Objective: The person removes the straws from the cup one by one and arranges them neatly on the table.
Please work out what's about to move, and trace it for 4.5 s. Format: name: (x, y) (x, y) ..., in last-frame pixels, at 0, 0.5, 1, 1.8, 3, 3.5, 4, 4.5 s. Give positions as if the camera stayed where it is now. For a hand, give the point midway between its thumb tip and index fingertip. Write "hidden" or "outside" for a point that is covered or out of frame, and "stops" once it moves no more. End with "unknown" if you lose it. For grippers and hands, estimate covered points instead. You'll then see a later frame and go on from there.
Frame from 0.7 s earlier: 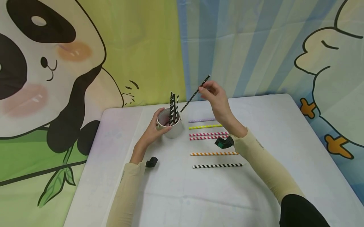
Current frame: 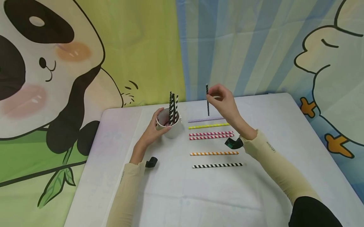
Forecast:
black straw with small white dots: (208, 100) (214, 101) (221, 109) (240, 113) (252, 115) stops
right hand: (206, 95) (211, 102) (217, 110) (230, 115) (241, 118) (241, 118) (240, 118) (238, 116)

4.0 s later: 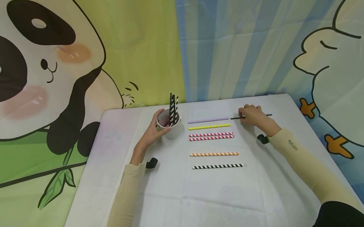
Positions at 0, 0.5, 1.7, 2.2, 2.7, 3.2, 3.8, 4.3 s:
right hand: (240, 119) (238, 117) (227, 113) (216, 114) (206, 114) (194, 112) (181, 111) (175, 111)

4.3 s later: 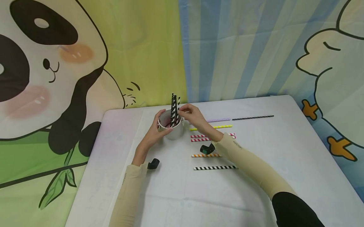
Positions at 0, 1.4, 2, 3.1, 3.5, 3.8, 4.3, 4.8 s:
black and white striped straw: (178, 112) (178, 108) (182, 104) (195, 93) (202, 95) (209, 98) (221, 104) (231, 109)
right hand: (177, 111) (177, 107) (181, 100) (198, 88) (204, 90) (210, 94) (222, 101) (230, 108)

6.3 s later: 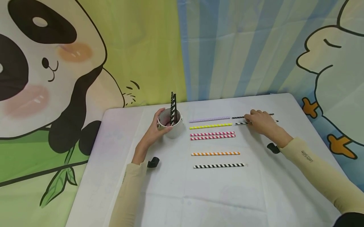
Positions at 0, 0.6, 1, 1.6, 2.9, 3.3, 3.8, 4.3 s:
right hand: (249, 123) (248, 122) (248, 123) (247, 123) (232, 120) (227, 119) (219, 120) (206, 113)

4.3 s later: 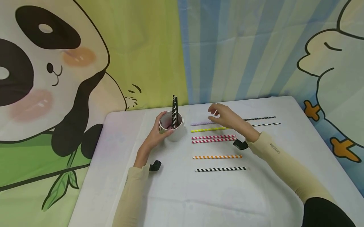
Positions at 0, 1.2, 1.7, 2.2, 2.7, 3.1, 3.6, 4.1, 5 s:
solid black straw: (177, 113) (177, 113) (177, 113) (177, 112) (179, 111) (179, 107) (183, 104) (188, 100) (208, 102)
right hand: (208, 116) (180, 111) (176, 112) (176, 111) (177, 108) (178, 104) (183, 99) (189, 95) (208, 97)

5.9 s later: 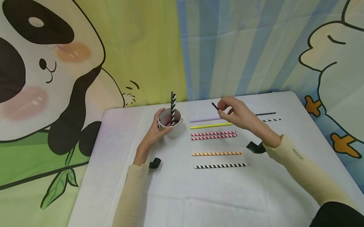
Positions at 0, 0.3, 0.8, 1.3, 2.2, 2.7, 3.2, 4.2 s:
solid black straw: (219, 110) (226, 114) (236, 118) (249, 123) (260, 130) stops
right hand: (218, 111) (223, 115) (232, 120) (241, 124) (252, 131) stops

